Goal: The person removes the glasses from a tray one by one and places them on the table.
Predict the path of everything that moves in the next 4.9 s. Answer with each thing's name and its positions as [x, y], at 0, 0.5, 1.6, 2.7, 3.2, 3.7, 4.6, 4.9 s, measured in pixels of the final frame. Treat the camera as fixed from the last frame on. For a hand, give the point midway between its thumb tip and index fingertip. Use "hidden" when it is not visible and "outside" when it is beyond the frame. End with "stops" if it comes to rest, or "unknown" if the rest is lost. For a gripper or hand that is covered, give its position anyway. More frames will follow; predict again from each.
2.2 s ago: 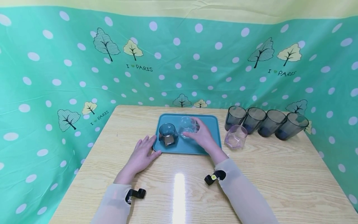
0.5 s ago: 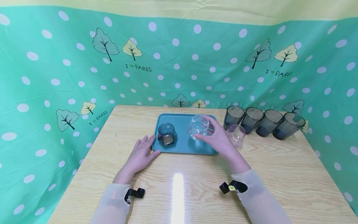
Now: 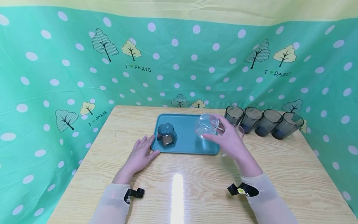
clear faceted glass: [207, 126] [220, 125] [253, 121] [263, 130] [261, 134] [257, 137] [255, 138] [255, 138]
right hand: [205, 124] [220, 122] [253, 119] [265, 128] [262, 131] [259, 134] [256, 136] [256, 136]

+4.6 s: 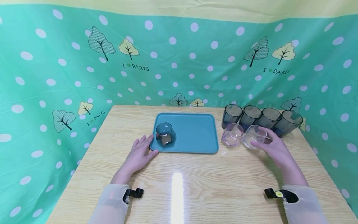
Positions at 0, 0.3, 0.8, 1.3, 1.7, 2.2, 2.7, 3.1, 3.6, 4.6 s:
right hand: [255, 135] [255, 135] [255, 135] [258, 132] [262, 127] [253, 118] [230, 115] [210, 116] [190, 119] [166, 127]

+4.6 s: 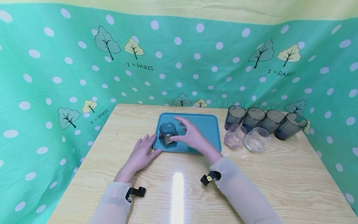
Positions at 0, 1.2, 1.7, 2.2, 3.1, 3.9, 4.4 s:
smoky gray faceted glass: [168, 133] [168, 133] [168, 133] [168, 133] [169, 133] [175, 132] [185, 131]
right hand: [170, 127] [164, 131] [164, 130] [163, 131] [163, 131] [170, 130] [180, 129]

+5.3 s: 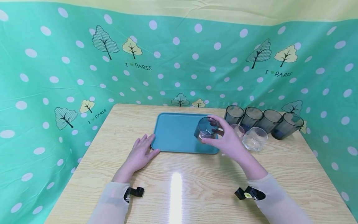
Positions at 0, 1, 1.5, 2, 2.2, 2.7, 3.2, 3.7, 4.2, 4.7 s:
smoky gray faceted glass: [206, 129] [246, 124] [265, 123] [280, 125] [285, 126] [289, 131] [285, 137] [281, 140] [279, 142] [277, 142]
right hand: [203, 128] [245, 120] [264, 119] [279, 121] [282, 122] [288, 127] [286, 131] [281, 134] [278, 136] [278, 137]

